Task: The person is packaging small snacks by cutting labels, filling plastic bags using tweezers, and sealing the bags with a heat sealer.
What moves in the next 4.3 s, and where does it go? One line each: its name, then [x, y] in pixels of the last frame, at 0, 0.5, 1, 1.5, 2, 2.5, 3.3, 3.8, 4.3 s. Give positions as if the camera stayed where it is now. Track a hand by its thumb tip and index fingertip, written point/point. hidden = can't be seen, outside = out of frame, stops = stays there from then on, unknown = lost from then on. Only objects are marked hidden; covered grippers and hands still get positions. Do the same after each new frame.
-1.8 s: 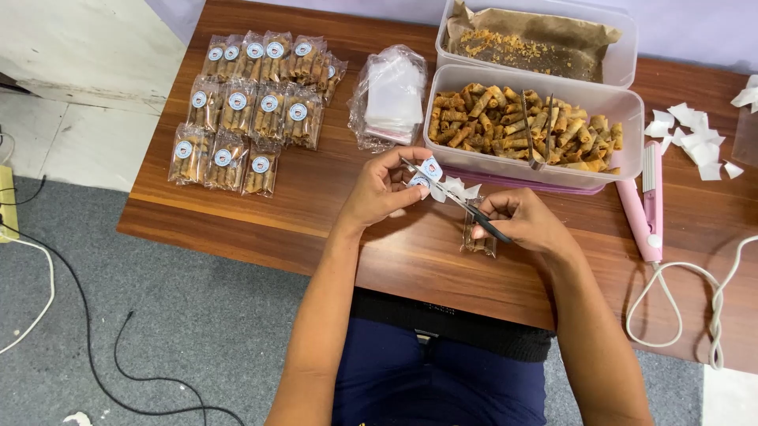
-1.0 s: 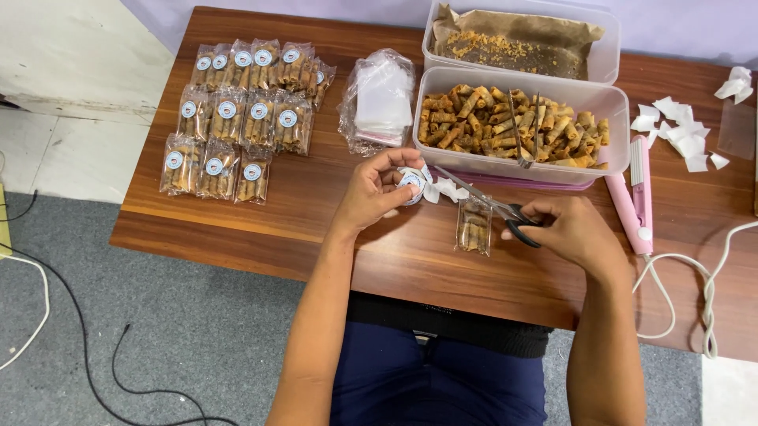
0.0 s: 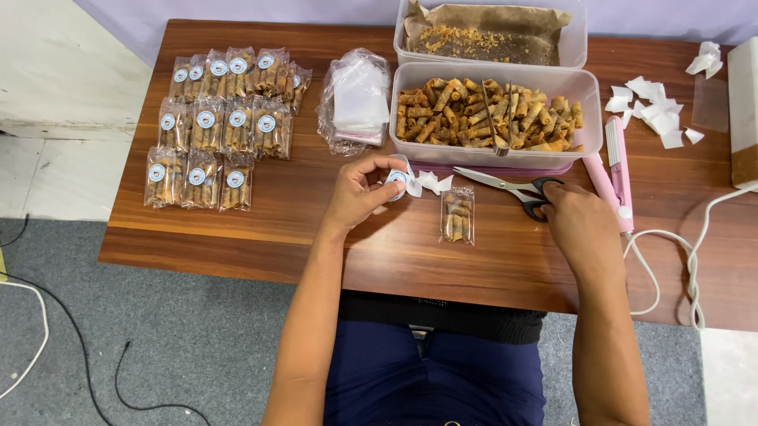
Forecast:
black-handled scissors: [513, 189] [510, 181] [508, 186] [501, 184] [532, 186] stops
round blue sticker label: [397, 179] [417, 180] [429, 183] [444, 182] [460, 148] [457, 153] [456, 160] [454, 161] [449, 158]
left hand: [403, 185]/[404, 169] [423, 189]/[422, 165] [433, 190]/[433, 168] [449, 188]/[447, 168] [457, 150]/[455, 143] [443, 150]/[442, 136] [444, 159]/[436, 140] [443, 160]/[434, 143] [443, 160]/[432, 147]
right hand: [549, 209]/[557, 209] [547, 200]/[541, 184] [548, 202]/[539, 183] [515, 193]/[520, 177] [455, 158]/[457, 141] [464, 152]/[469, 142] [462, 155]/[467, 145] [456, 159]/[460, 152] [447, 164]/[452, 155]

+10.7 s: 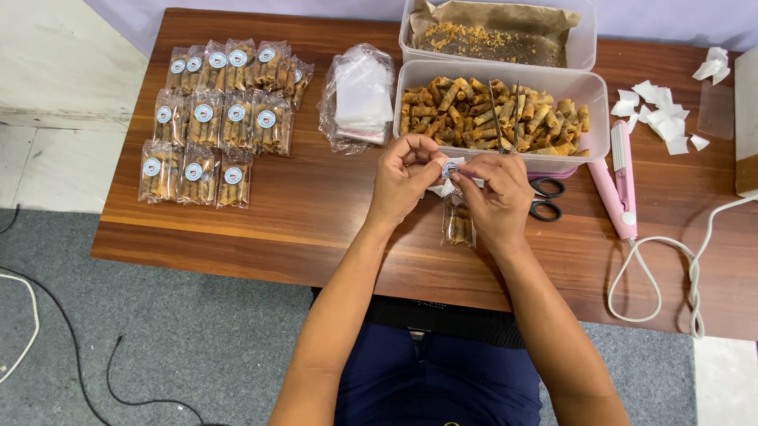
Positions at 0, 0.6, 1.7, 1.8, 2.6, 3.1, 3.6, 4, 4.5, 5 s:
round blue sticker label: [451, 169] [456, 175] [456, 166] [455, 168] [458, 182] [470, 194] [475, 206] [484, 203] [491, 194] [471, 194]
clear packet of snack rolls: [458, 222] [458, 222] [458, 222] [458, 222] [458, 222] [458, 222] [463, 220] [466, 217] [470, 204] [459, 193]
left hand: [442, 160]/[435, 146] [440, 159]/[433, 147] [439, 173]/[442, 162] [441, 174]/[441, 161] [446, 181]/[447, 177] [457, 195]/[462, 186] [455, 218]/[448, 204] [456, 221]/[444, 187] [469, 208]/[466, 188] [455, 187]/[458, 175]
right hand: [451, 168]/[458, 162] [464, 165]/[464, 168] [468, 167]/[471, 167] [468, 168]/[471, 168] [469, 181]/[476, 173] [477, 196]/[478, 199] [482, 210]/[483, 211] [491, 205]/[490, 209] [501, 196]/[499, 202] [479, 196]/[479, 197]

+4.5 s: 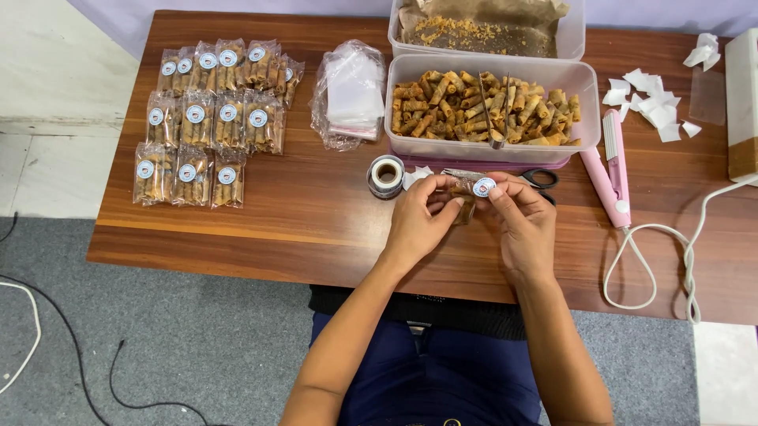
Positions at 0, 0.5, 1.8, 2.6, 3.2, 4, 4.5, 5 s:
round blue sticker label: [483, 187] [463, 188] [451, 190] [458, 191] [461, 190] [466, 195] [464, 192] [460, 189]
clear packet of snack rolls: [462, 198] [451, 186] [450, 191] [458, 195] [458, 194] [468, 197] [463, 195] [460, 191]
left hand: [463, 202]/[458, 181] [448, 182]/[451, 169] [456, 189]/[457, 174] [464, 194]/[461, 174] [464, 195]/[461, 176] [470, 203]/[468, 177] [463, 198]/[460, 168] [456, 194]/[452, 160]
right hand: [494, 189]/[491, 194] [471, 189]/[472, 190] [463, 192]/[462, 192] [462, 186]/[468, 181] [459, 187]/[463, 182] [476, 179]/[473, 196] [474, 179]/[468, 192] [478, 179]/[465, 189]

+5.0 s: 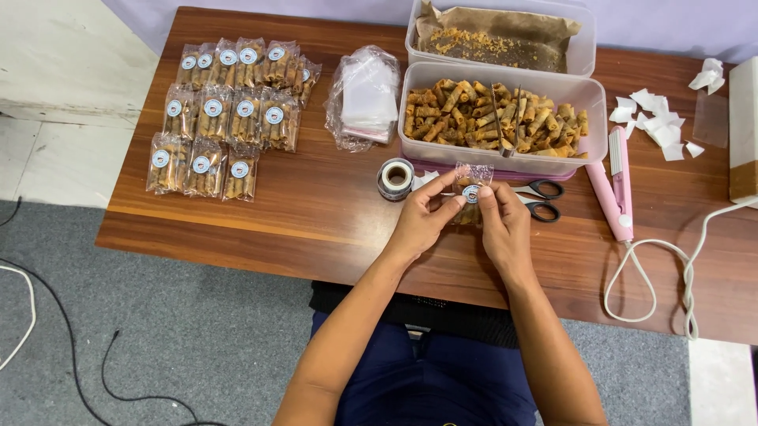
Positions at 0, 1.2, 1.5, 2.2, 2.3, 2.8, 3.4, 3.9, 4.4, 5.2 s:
round blue sticker label: [471, 193] [446, 185] [369, 178] [241, 170] stops
clear packet of snack rolls: [471, 195] [445, 187] [367, 182] [238, 175] stops
left hand: [466, 199]/[464, 166] [438, 202]/[428, 169] [357, 197]/[343, 172] [242, 194]/[215, 175] [238, 190]/[217, 174] [240, 189]/[221, 180] [242, 194]/[222, 182] [266, 169]/[253, 153] [351, 124]/[347, 108] [353, 116]/[352, 110]
right hand: [488, 185]/[474, 194] [458, 185]/[454, 177] [381, 197]/[381, 173] [259, 191]/[253, 170] [256, 189]/[248, 167] [255, 187]/[249, 166] [258, 190]/[251, 170] [280, 171]/[274, 154] [359, 120]/[366, 112] [373, 116]/[376, 112]

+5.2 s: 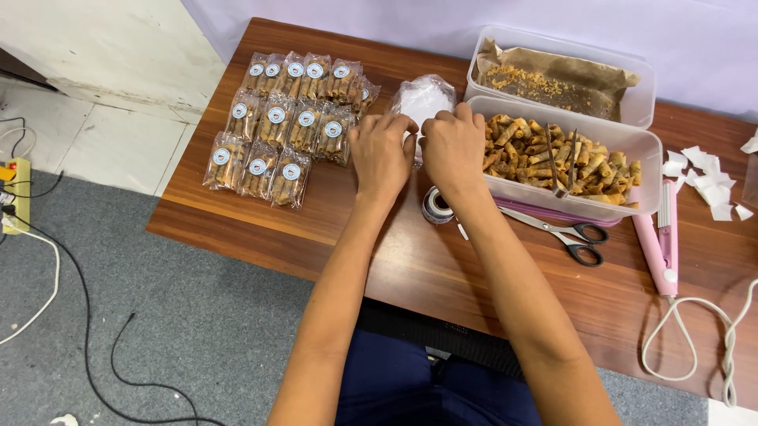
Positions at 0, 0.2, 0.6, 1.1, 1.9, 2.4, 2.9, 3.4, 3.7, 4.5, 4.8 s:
empty clear plastic bag: hidden hidden [433, 122] [494, 157] [496, 178] [493, 178] [506, 170] [500, 170] [495, 160] stops
metal tweezers: [561, 162] [561, 162] [561, 162] [561, 162] [561, 162] [561, 162] [561, 162] [561, 162] [561, 162] [599, 151] [600, 157]
left hand: [411, 139]/[412, 133] [412, 141]/[412, 115] [422, 134]/[408, 97] [467, 153]/[467, 138] [497, 176]/[493, 141] [483, 162]/[477, 155] [486, 169]/[485, 158] [481, 163]/[479, 162] [467, 154]/[465, 155] [468, 160]/[466, 155] [472, 165]/[472, 150]
right hand: [427, 141]/[431, 137] [428, 139]/[433, 136] [441, 119]/[444, 114] [515, 148]/[519, 140] [502, 189]/[501, 181] [506, 185]/[505, 180] [530, 169]/[532, 163] [530, 170]/[533, 167] [570, 177]/[592, 165] [616, 174]/[656, 153] [634, 165]/[651, 149]

